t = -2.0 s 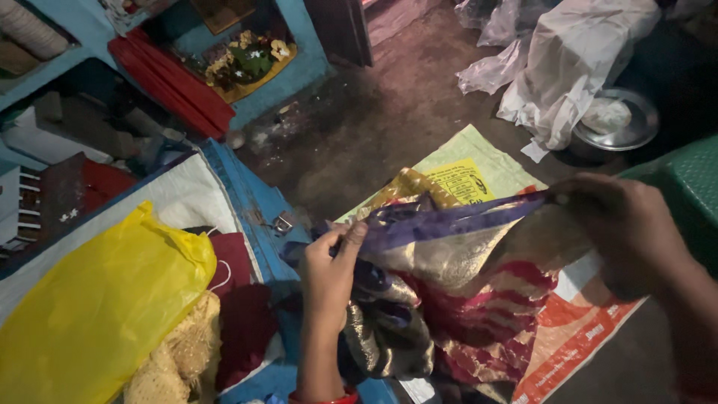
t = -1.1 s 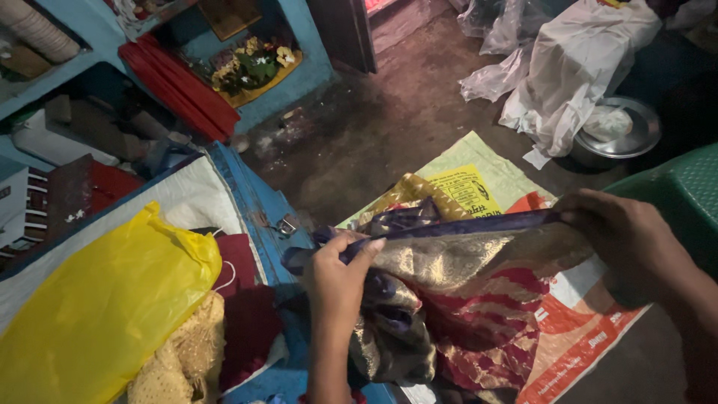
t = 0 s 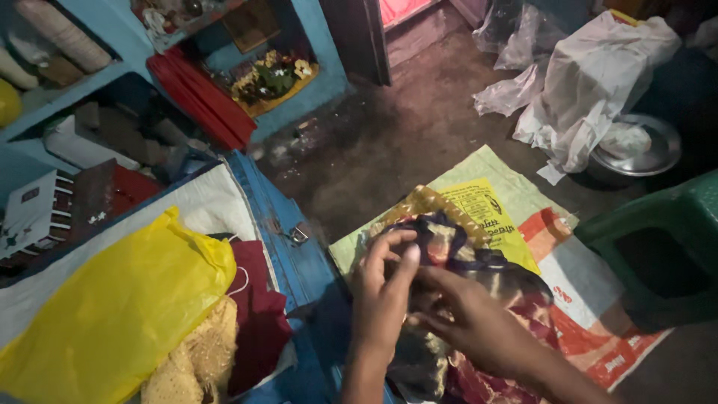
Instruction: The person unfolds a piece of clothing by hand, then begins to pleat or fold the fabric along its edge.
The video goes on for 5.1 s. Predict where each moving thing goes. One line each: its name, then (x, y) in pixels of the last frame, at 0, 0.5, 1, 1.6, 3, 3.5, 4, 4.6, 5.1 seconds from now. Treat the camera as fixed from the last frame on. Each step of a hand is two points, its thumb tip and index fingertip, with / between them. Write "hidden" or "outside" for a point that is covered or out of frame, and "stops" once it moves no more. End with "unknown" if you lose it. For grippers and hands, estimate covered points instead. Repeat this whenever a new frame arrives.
red and gold sari with navy border: (477, 281) (448, 321) (451, 326) (444, 328) (437, 315) (429, 306) (434, 305) (432, 311) (440, 310)
left hand: (410, 256)/(409, 242) (419, 289)/(409, 265) (413, 284)/(414, 272) (385, 258)/(393, 241) (338, 255)/(352, 235) (310, 247)/(317, 223) (270, 238)/(266, 219) (273, 253)/(274, 239) (312, 221)/(321, 194)
right hand: (423, 322)/(408, 272) (456, 274)/(447, 259) (434, 283)/(443, 274) (425, 302)/(412, 277) (447, 261)/(441, 256) (453, 250)/(446, 238) (486, 224)/(481, 210) (486, 233)/(480, 225) (473, 220)/(466, 213)

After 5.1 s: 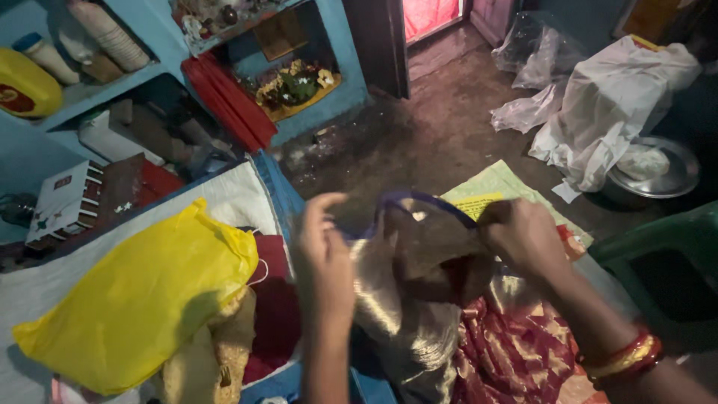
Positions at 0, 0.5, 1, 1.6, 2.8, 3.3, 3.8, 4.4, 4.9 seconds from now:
red and gold sari with navy border: (454, 314) (461, 329) (456, 329) (451, 333) (445, 327) (434, 312) (426, 307) (419, 312) (419, 314)
left hand: (336, 223)/(344, 198) (421, 264)/(441, 230) (419, 258)/(427, 255) (392, 230)/(395, 222) (339, 238)/(344, 230) (314, 227)/(313, 220) (299, 215)/(293, 211) (274, 223)/(271, 218) (278, 221)/(275, 215)
right hand: (487, 230)/(480, 223) (465, 290)/(448, 252) (442, 271)/(435, 259) (462, 285)/(440, 262) (456, 292)/(445, 249) (479, 262)/(468, 242) (493, 258)/(485, 237) (481, 280)/(480, 267) (496, 264)/(492, 257)

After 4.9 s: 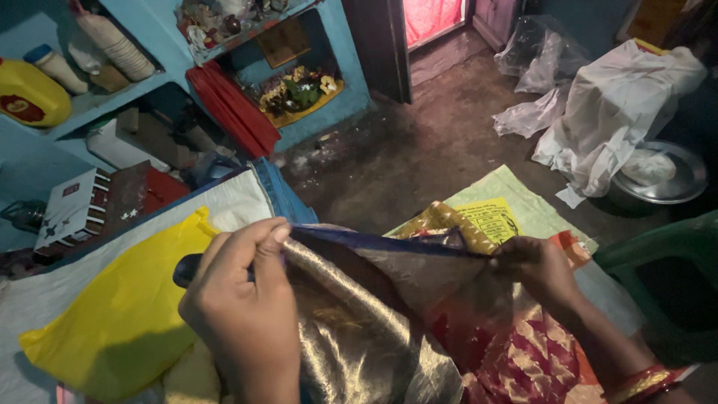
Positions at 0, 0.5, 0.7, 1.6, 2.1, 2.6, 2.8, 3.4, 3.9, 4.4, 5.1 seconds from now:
red and gold sari with navy border: (421, 320) (422, 313) (424, 321) (417, 313) (433, 317) (450, 324) (451, 327) (458, 328) (450, 326) (429, 319) (424, 317)
left hand: (278, 227)/(275, 221) (251, 243)/(249, 238) (247, 249)/(244, 244) (247, 254)/(243, 252) (351, 248)/(332, 230) (423, 273)/(424, 252) (417, 274)/(419, 263) (416, 270)/(422, 256) (393, 263)/(403, 249) (339, 230)/(339, 220) (334, 228)/(333, 220)
right hand: (497, 268)/(494, 261) (527, 246)/(524, 238) (528, 246)/(526, 239) (517, 239)/(512, 235) (480, 256)/(472, 256) (441, 270)/(436, 258) (439, 277)/(436, 254) (445, 269)/(438, 258) (467, 298)/(449, 278) (478, 278)/(457, 278) (491, 280)/(479, 262)

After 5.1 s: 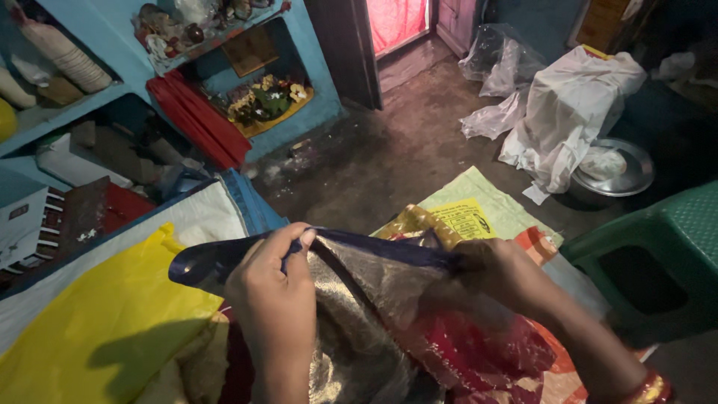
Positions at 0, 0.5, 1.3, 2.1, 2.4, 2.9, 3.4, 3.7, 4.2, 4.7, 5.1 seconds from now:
red and gold sari with navy border: (398, 320) (393, 319) (384, 312) (380, 313) (380, 314) (373, 318) (376, 314) (377, 310) (378, 312) (390, 316) (397, 324)
left hand: (302, 235)/(301, 226) (291, 232)/(292, 224) (250, 230)/(243, 218) (227, 236)/(218, 226) (218, 243)/(211, 234) (209, 244)/(201, 235) (210, 249)/(202, 241) (208, 251)/(198, 246) (205, 261)/(199, 257) (221, 271)/(225, 270) (255, 259)/(244, 271)
right hand: (463, 280)/(451, 263) (467, 278)/(457, 264) (491, 256)/(487, 245) (504, 242)/(498, 238) (504, 253)/(502, 238) (492, 252)/(492, 253) (509, 245)/(505, 232) (523, 225)/(520, 215) (526, 218)/(525, 211) (528, 227)/(523, 226) (513, 246)/(520, 240)

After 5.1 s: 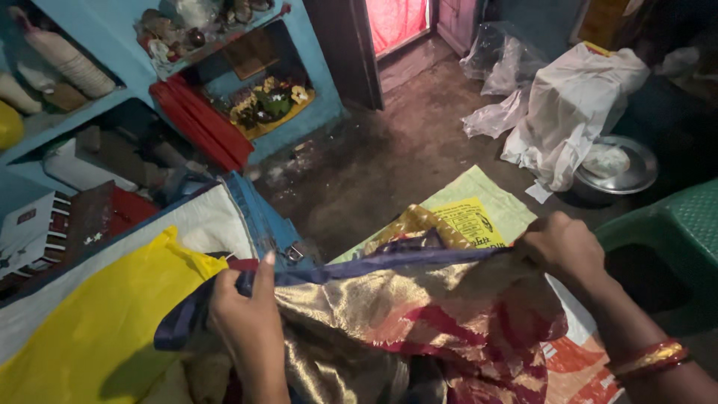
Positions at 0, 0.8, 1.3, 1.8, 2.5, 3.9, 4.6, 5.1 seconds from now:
red and gold sari with navy border: (404, 325) (448, 331) (443, 337) (401, 320) (392, 320) (361, 327) (353, 323) (350, 323)
left hand: (262, 260)/(251, 272) (395, 280)/(412, 244) (396, 269)/(396, 253) (319, 250)/(309, 251) (263, 252)/(257, 262) (203, 278)/(195, 287) (199, 280)/(193, 285) (208, 282)/(200, 287)
right hand: (521, 247)/(529, 241) (431, 263)/(430, 256) (429, 285)/(417, 266) (470, 286)/(456, 269) (471, 238)/(472, 233) (486, 250)/(478, 232) (478, 240)/(476, 229) (485, 235)/(481, 220)

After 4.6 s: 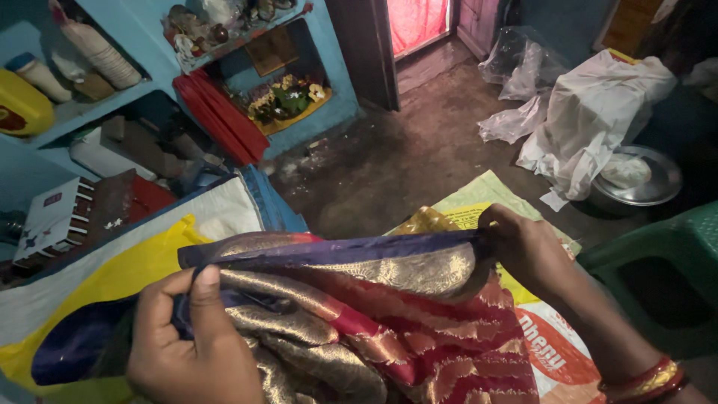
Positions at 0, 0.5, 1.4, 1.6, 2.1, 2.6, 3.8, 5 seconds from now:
red and gold sari with navy border: (359, 320) (356, 320) (359, 317) (355, 319) (349, 319) (355, 322) (362, 322) (358, 342)
left hand: (211, 270)/(205, 274) (219, 272)/(211, 277) (206, 271)/(196, 276) (192, 276)/(184, 280) (162, 284)/(160, 288) (187, 283)/(181, 288) (201, 284)/(200, 289) (205, 313)/(201, 321)
right hand: (487, 242)/(486, 231) (495, 237)/(491, 222) (508, 217)/(509, 206) (503, 213)/(507, 203) (516, 216)/(518, 201) (495, 238)/(494, 231) (501, 243)/(498, 232) (440, 307)/(403, 268)

